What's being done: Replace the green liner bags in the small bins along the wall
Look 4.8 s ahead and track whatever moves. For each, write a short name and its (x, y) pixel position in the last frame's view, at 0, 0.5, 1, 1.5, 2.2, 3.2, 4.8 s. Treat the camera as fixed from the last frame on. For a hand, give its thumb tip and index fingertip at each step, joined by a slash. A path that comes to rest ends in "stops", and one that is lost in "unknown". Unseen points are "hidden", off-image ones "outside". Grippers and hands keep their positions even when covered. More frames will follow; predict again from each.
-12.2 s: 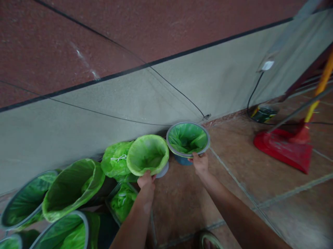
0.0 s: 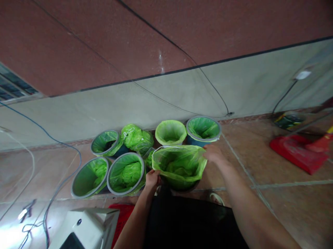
left hand: (159, 172)/(159, 174) (149, 173)/(150, 176) (181, 169)/(178, 161) (178, 166)/(178, 167) (170, 162)/(171, 162) (166, 157)/(170, 157) (173, 153)/(173, 156)

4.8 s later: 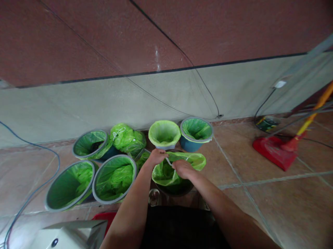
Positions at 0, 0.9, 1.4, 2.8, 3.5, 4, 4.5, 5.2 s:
left hand: (168, 155)/(168, 158) (165, 148)/(163, 152) (170, 139)/(169, 139) (153, 135)/(151, 131) (180, 151)/(182, 156) (183, 163)/(185, 169) (178, 154)/(180, 161) (176, 158)/(181, 159)
right hand: (176, 168)/(175, 172) (176, 161)/(173, 156) (186, 143)/(185, 139) (187, 139)/(185, 142) (183, 140)/(180, 144) (184, 140)/(182, 135) (181, 148)/(180, 149) (180, 153)/(179, 154)

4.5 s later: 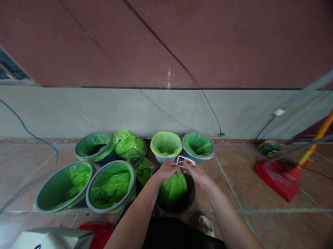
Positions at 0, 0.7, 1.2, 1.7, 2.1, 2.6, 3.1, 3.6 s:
left hand: (180, 168)/(181, 175) (177, 172)/(182, 173) (181, 165)/(184, 167) (170, 164)/(172, 165) (176, 157)/(173, 164) (184, 166)/(181, 171) (180, 160)/(180, 165) (180, 165)/(178, 164)
right hand: (184, 162)/(182, 162) (182, 167)/(180, 168) (180, 166)/(179, 168) (188, 167)/(185, 169) (185, 158)/(188, 168) (194, 152)/(185, 163) (180, 167)/(178, 163) (180, 169)/(179, 168)

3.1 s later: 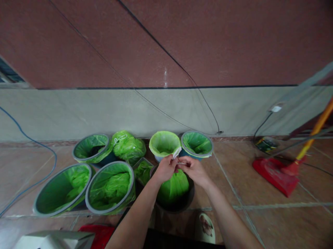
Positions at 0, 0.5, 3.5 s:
green liner bag with white drawstring: (174, 187) (173, 185) (174, 207)
right hand: (178, 166)/(176, 162) (179, 168)/(178, 167) (178, 178)/(171, 171)

